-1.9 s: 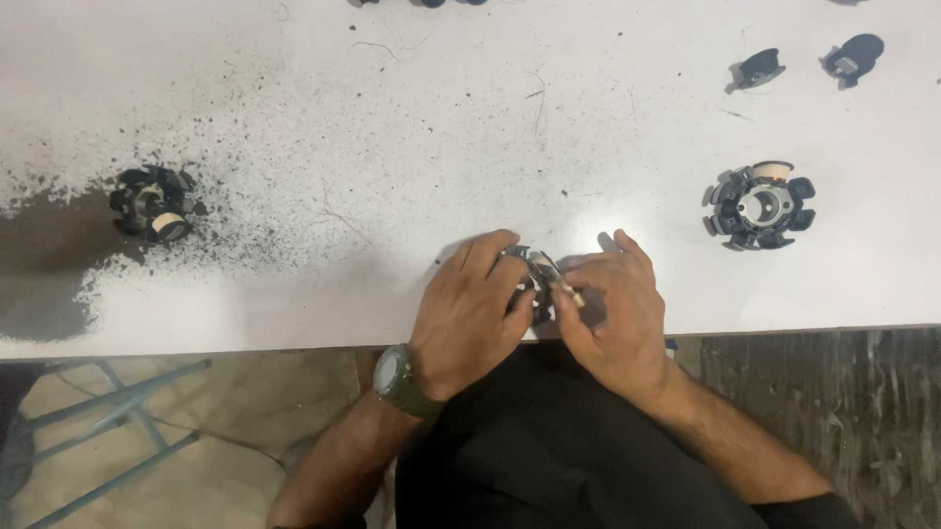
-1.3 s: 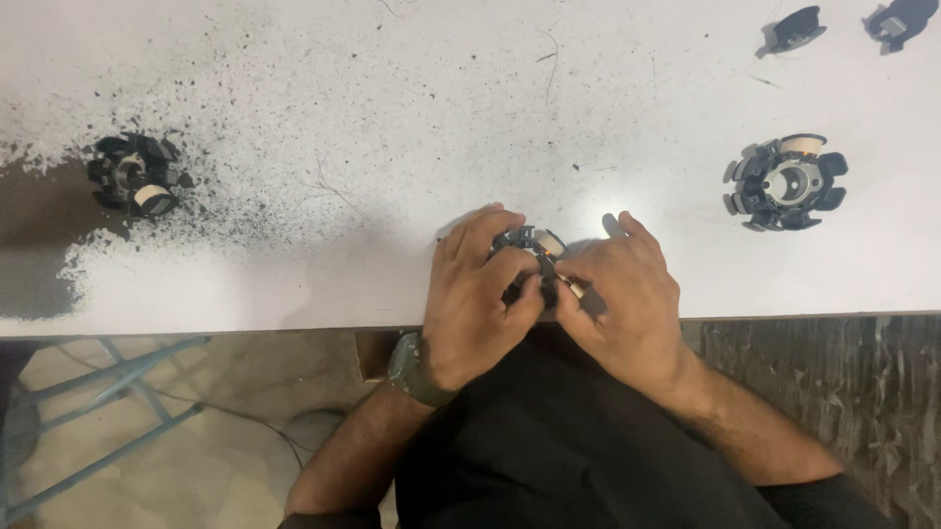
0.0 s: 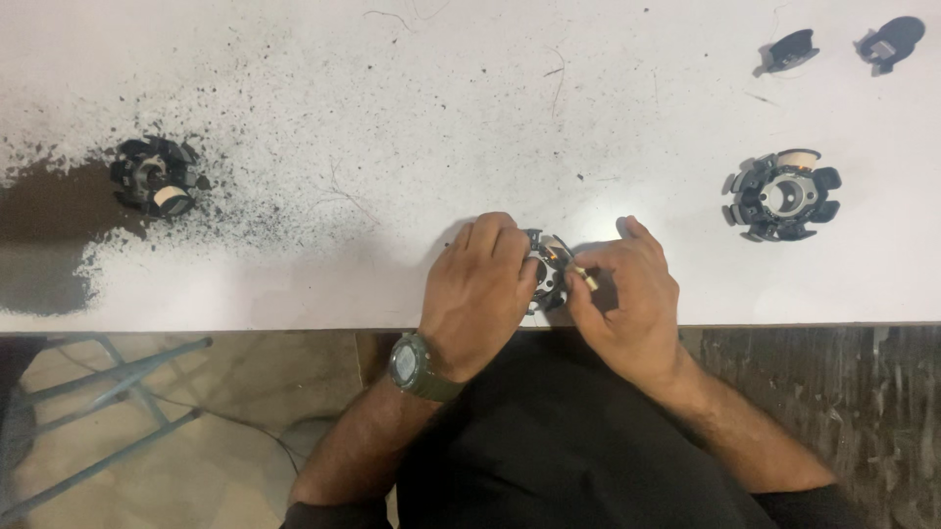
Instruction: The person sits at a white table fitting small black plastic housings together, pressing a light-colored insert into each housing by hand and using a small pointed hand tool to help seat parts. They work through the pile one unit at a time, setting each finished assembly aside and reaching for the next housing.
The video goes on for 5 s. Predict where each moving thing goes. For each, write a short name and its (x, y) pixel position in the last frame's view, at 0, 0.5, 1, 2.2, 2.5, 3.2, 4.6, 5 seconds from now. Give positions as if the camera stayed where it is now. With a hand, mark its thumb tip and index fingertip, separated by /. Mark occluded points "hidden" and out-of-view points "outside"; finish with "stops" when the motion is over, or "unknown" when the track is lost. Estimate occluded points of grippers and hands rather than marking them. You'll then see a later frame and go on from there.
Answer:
small pointed blade tool: (579, 272) (585, 267) (588, 268) (567, 299) (634, 268) (787, 195) (560, 288) (555, 290)
black ring housing with light coil: (538, 270) (541, 274) (542, 279) (547, 285) (564, 277) (756, 203) (781, 201) (781, 201)
black ring housing with light coil: (154, 178) (154, 178) (154, 178) (154, 178) (154, 178) (363, 192) (522, 268) (518, 272)
left hand: (536, 265)/(520, 252) (529, 255)/(527, 244) (528, 273)/(529, 258) (523, 294)/(516, 289) (522, 305)/(510, 277) (412, 224)/(321, 127) (521, 270)/(515, 257) (517, 277)/(511, 263)
right hand: (572, 273)/(582, 261) (577, 270)/(586, 259) (577, 275)/(585, 259) (555, 300)/(562, 289) (581, 279)/(583, 271) (792, 217)/(803, 211) (548, 285)/(558, 272) (545, 289)/(550, 275)

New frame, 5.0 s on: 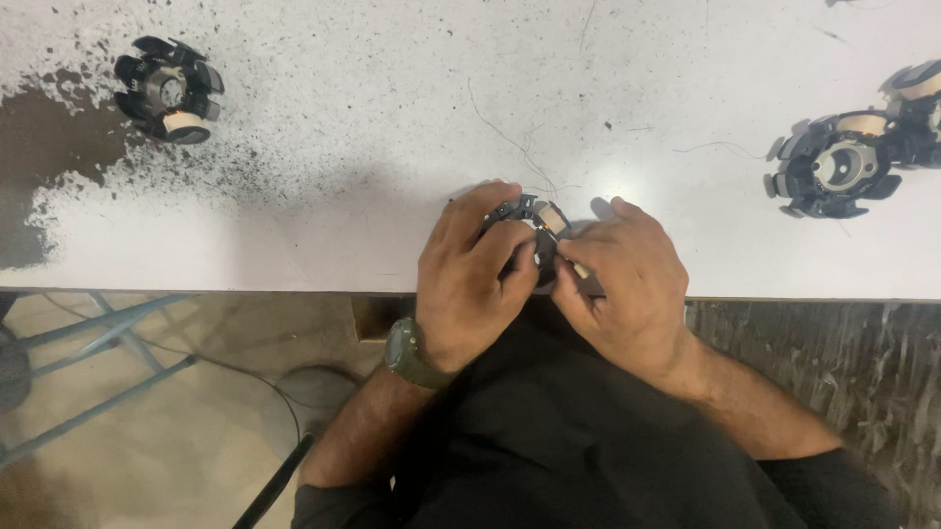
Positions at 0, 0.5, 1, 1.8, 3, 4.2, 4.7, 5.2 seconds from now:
small pointed blade tool: (572, 263) (583, 265) (569, 265) (590, 246) (596, 244) (573, 278) (671, 213) (751, 178)
black ring housing with light coil: (529, 241) (536, 240) (532, 242) (534, 253) (543, 254) (549, 264) (628, 210) (729, 143)
black ring housing with light coil: (168, 90) (168, 90) (168, 90) (168, 90) (168, 90) (168, 90) (168, 90) (372, 179)
left hand: (528, 246)/(523, 231) (536, 243)/(528, 237) (534, 244)/(526, 232) (527, 244)/(517, 214) (519, 247)/(529, 237) (523, 262)/(518, 251) (373, 180)/(306, 141) (418, 218)/(333, 80)
right hand: (560, 261)/(569, 246) (571, 265)/(582, 248) (558, 262)/(567, 251) (580, 241)/(590, 231) (582, 243)/(595, 229) (563, 273)/(573, 267) (654, 214)/(665, 202) (747, 186)/(769, 187)

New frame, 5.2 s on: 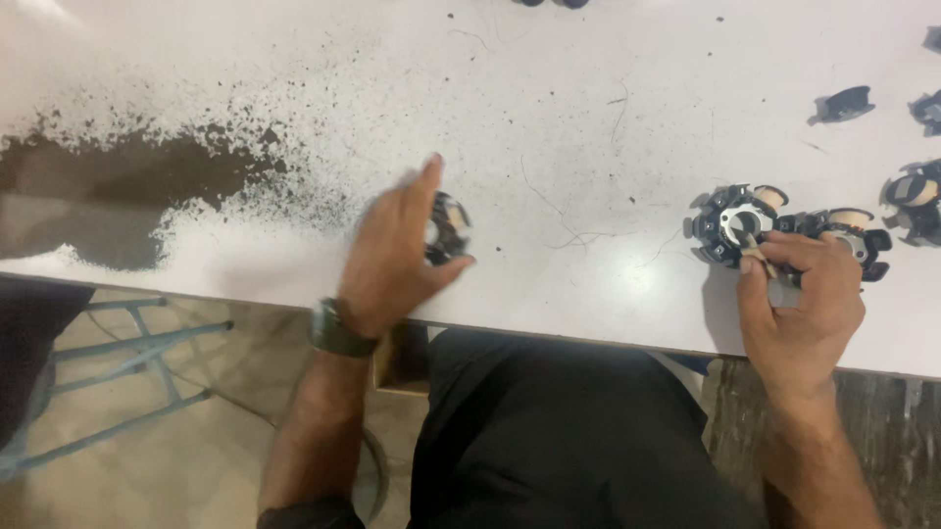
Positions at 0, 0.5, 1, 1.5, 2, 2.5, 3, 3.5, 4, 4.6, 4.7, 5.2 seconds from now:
small pointed blade tool: (756, 254) (688, 318) (602, 315) (599, 306) (598, 309) (593, 308) (610, 296) (605, 290) (591, 309) (666, 302) (679, 301) (742, 295)
black ring housing with light coil: (435, 231) (573, 292) (567, 292) (569, 291) (570, 291) (567, 291) (565, 296) (565, 298) (572, 302) (569, 303) (570, 303) (731, 245)
left hand: (473, 264)/(427, 152) (589, 342)/(606, 304) (567, 299)/(565, 280) (575, 293)/(568, 284) (569, 289)/(562, 284) (568, 290)/(562, 283) (558, 282)/(560, 260) (560, 300)/(566, 276) (560, 289)/(558, 274) (551, 295)/(551, 287) (553, 291)/(545, 273) (759, 306)/(776, 186)
right hand: (753, 261)/(771, 262) (693, 322)/(716, 318) (594, 308)/(604, 296) (594, 306)/(601, 291) (596, 305)/(602, 290) (592, 302)/(594, 293) (606, 295)/(616, 286) (601, 295)/(609, 281) (592, 312)/(599, 300) (583, 312)/(586, 297) (589, 311)/(594, 298) (803, 308)/(852, 282)

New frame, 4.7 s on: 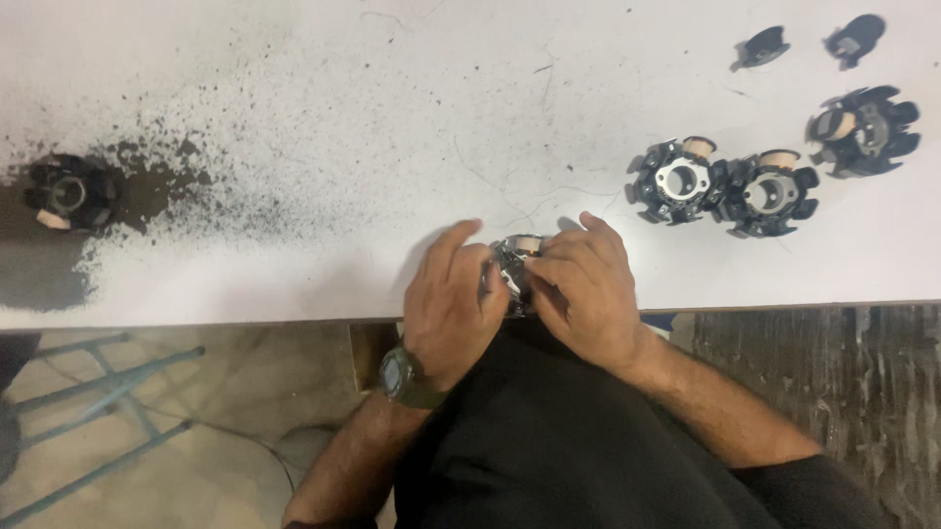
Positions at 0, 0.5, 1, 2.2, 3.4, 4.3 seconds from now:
small pointed blade tool: (629, 258) (688, 245) (688, 245) (711, 170) (695, 194) (623, 266)
black ring housing with light coil: (766, 194) (781, 194) (916, 106) hidden hidden hidden
black ring housing with light coil: (518, 273) (674, 193) (775, 138) hidden hidden hidden
black ring housing with light coil: (71, 193) (71, 193) (71, 193) (71, 193) (71, 193) (574, 258)
left hand: (496, 264)/(483, 246) (692, 251)/(693, 129) (781, 188)/(825, 61) (409, 295)/(390, 257) (592, 270)/(562, 123) (599, 252)/(591, 230)
right hand: (535, 279)/(535, 265) (738, 248)/(779, 216) (841, 156)/(908, 118) (715, 181)/(727, 173) (699, 200)/(716, 195) (628, 271)/(646, 250)

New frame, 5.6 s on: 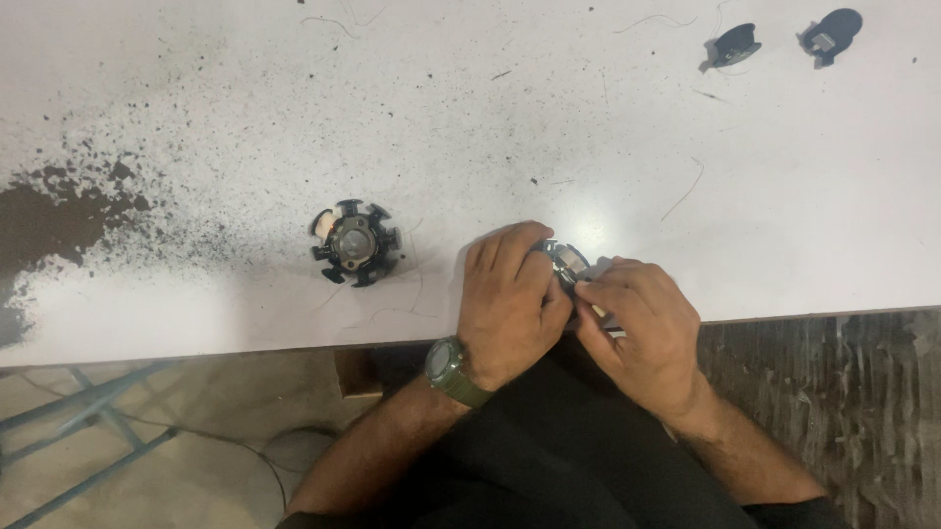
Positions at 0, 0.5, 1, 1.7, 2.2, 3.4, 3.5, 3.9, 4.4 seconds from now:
small pointed blade tool: (590, 301) (599, 284) (597, 291) (593, 288) (577, 308) (624, 282) (668, 248) (654, 285) (535, 301)
black ring housing with light coil: (556, 279) (550, 284) (548, 290) (554, 296) (551, 297) (587, 280) (636, 251) (720, 200) (720, 200)
black ring housing with light coil: (354, 242) (354, 242) (354, 242) (354, 242) (354, 242) (354, 242) (354, 241) (492, 288) (495, 284)
left hand: (551, 279)/(545, 268) (543, 266)/(545, 246) (545, 241)/(540, 236) (542, 290)/(547, 278) (533, 283)/(530, 273) (444, 272)/(388, 232) (392, 250)/(274, 198) (486, 331)/(509, 228) (493, 289)/(482, 273)
right hand: (578, 300)/(585, 285) (590, 282)/(598, 272) (581, 287)/(594, 276) (580, 288)/(590, 276) (566, 305)/(577, 298) (603, 273)/(614, 262) (655, 247)/(670, 237) (651, 289)/(669, 285) (526, 305)/(529, 291)

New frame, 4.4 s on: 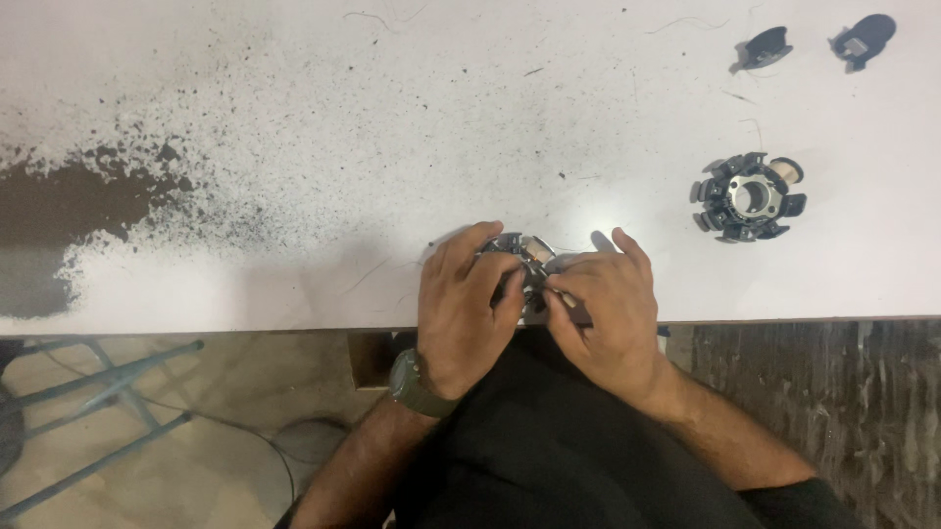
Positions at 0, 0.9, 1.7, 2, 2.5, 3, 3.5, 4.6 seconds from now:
small pointed blade tool: (560, 291) (558, 282) (559, 290) (569, 272) (568, 271) (564, 292) (549, 291) (539, 299)
left hand: (519, 279)/(509, 262) (523, 268)/(510, 263) (500, 266)/(488, 257) (508, 262)/(505, 235) (498, 262)/(499, 250) (505, 265)/(501, 252) (502, 270)/(494, 260) (495, 294)/(490, 285)
right hand: (550, 295)/(555, 280) (548, 288)/(551, 270) (554, 290)/(553, 277) (564, 271)/(571, 260) (560, 273)/(564, 261) (552, 287)/(559, 281) (538, 292)/(543, 282) (533, 289)/(533, 286)

